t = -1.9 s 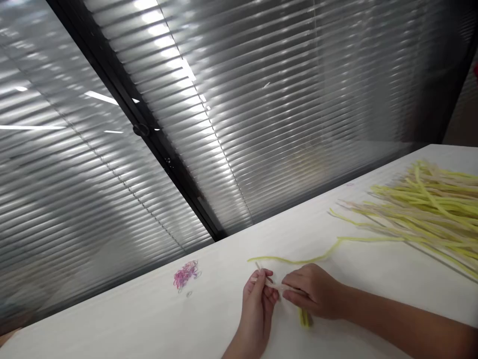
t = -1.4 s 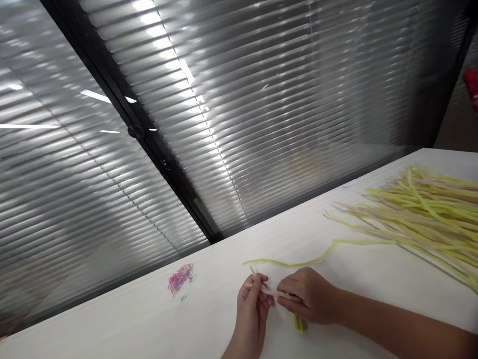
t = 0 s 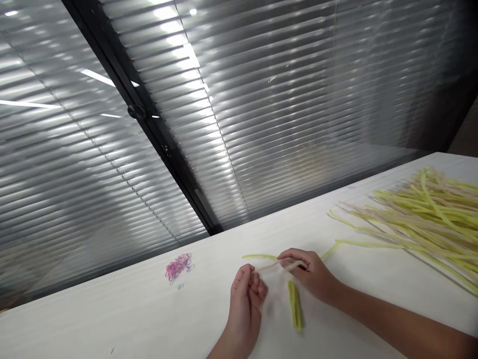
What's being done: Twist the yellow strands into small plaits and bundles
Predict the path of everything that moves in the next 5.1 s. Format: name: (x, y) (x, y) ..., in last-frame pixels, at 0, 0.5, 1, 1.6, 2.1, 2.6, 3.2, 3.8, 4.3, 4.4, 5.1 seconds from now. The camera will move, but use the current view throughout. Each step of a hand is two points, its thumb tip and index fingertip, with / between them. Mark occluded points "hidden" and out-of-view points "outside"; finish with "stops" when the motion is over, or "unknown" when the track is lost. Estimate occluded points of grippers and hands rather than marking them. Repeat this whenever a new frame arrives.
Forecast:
pale beige pipe-cleaner strand: (290, 263) (290, 260) (292, 254) (295, 253) (295, 246) (285, 254) (284, 256) (282, 264) (282, 267) (282, 265) (284, 256)
left hand: (250, 265)/(252, 272) (258, 267)/(259, 271) (273, 281)/(267, 266) (270, 280)/(268, 265) (263, 272)/(264, 267) (260, 271)/(257, 263) (265, 274)/(265, 266) (267, 274)/(266, 266) (256, 268)/(261, 271) stops
right hand: (283, 262)/(279, 265) (286, 263)/(283, 267) (289, 256)/(286, 260) (289, 261)/(281, 261) (300, 243)/(287, 252) (294, 253)/(286, 252) (291, 251)/(294, 259) (289, 258)/(297, 268) (288, 261)/(297, 270) (288, 257)/(294, 266) (292, 247)/(291, 253)

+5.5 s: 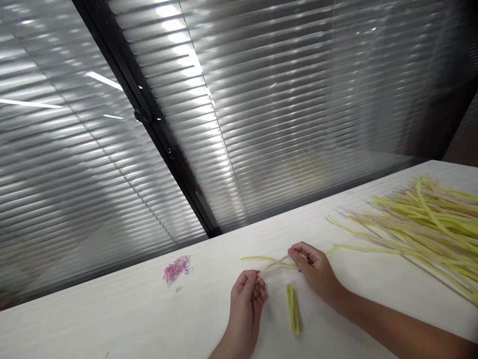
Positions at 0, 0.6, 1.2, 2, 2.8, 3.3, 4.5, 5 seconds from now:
left hand: (257, 271)/(259, 277) (259, 271)/(262, 279) (261, 273)/(264, 277) (261, 273)/(264, 279) (269, 279)/(272, 286) (272, 281)/(275, 286) (276, 283)/(277, 285) (279, 285)/(279, 286)
right hand: (290, 251)/(291, 258) (288, 252)/(289, 261) (286, 256)/(288, 266) (287, 257)/(283, 250) (285, 259)/(285, 260) (288, 252)/(283, 256) (281, 265)/(278, 269) (282, 265)/(281, 272)

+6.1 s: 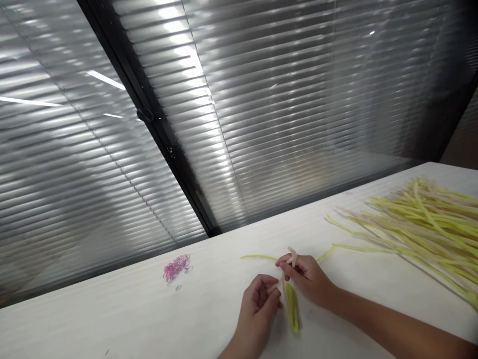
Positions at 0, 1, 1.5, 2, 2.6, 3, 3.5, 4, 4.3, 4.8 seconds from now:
pale beige pipe-cleaner strand: (290, 261) (290, 267) (287, 274) (288, 276) (288, 281) (289, 288) (289, 290) stops
left hand: (281, 289)/(279, 286) (281, 289)/(287, 285) (288, 299)/(292, 306) (288, 300)/(294, 306) (289, 306)/(295, 308) (291, 310)/(298, 313) (290, 313)/(300, 315) stops
right hand: (283, 264)/(285, 277) (286, 269)/(281, 271) (279, 279)/(282, 289) (279, 276)/(284, 290) (278, 280)/(289, 293) (278, 285)/(295, 298) stops

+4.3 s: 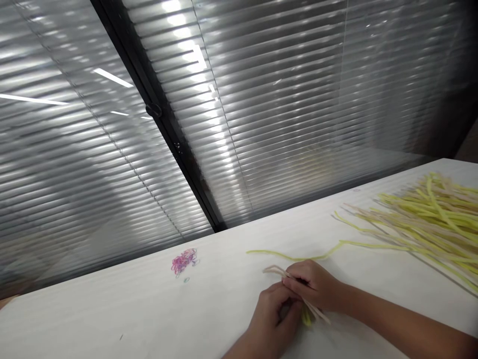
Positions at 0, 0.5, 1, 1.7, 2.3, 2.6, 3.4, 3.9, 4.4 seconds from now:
pale beige pipe-cleaner strand: (296, 284) (296, 285) (296, 285) (293, 283) (296, 266) (297, 268) (304, 268) (303, 260) (295, 246)
left hand: (296, 305)/(306, 307) (296, 307)/(308, 307) (296, 306)/(308, 307) (296, 307)/(307, 308) (301, 306)/(308, 292) (309, 316)/(310, 296) (310, 307)/(310, 321) (292, 284)/(298, 300) (277, 255)/(283, 272)
right hand: (285, 280)/(303, 290) (285, 280)/(302, 290) (286, 280)/(302, 291) (285, 279)/(300, 295) (298, 272)/(298, 286) (300, 280)/(292, 287) (299, 270)/(297, 279) unknown

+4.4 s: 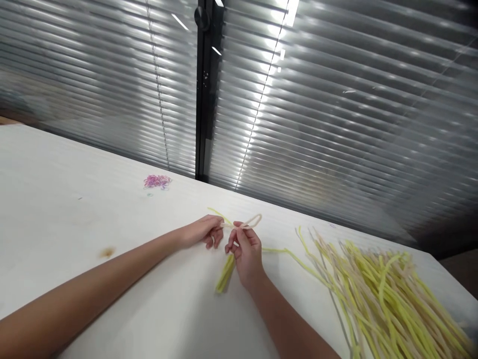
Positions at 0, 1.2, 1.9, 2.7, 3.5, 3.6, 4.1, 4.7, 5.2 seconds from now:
pale beige pipe-cleaner strand: (243, 225) (250, 222) (244, 220) (234, 224) (235, 226) (235, 226) (234, 229) (236, 232) (237, 231)
left hand: (226, 222)/(220, 236) (233, 222)/(234, 228) (234, 219)/(238, 223) (231, 208)/(236, 224) (234, 217)/(238, 226) (234, 219)/(237, 227) (233, 221)/(234, 228) stops
right hand: (239, 228)/(235, 225) (256, 221)/(249, 220) (249, 222)/(244, 227) (241, 224)/(241, 229) (242, 225)/(241, 226) (244, 223)/(241, 225) (239, 223)/(235, 223) stops

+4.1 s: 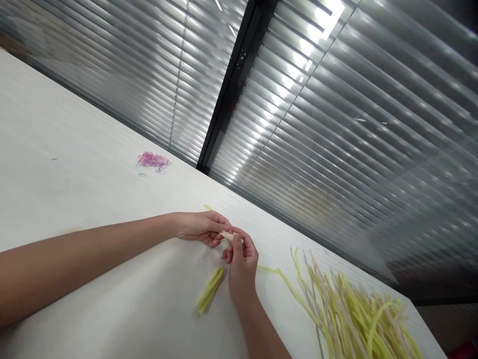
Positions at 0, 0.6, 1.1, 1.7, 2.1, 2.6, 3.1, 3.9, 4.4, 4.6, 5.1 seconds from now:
right hand: (238, 232)/(232, 229) (237, 234)/(232, 225) (241, 233)/(235, 228) (247, 233)/(233, 231) (250, 233)/(233, 234) (248, 233)/(233, 239) (242, 233)/(229, 240) stops

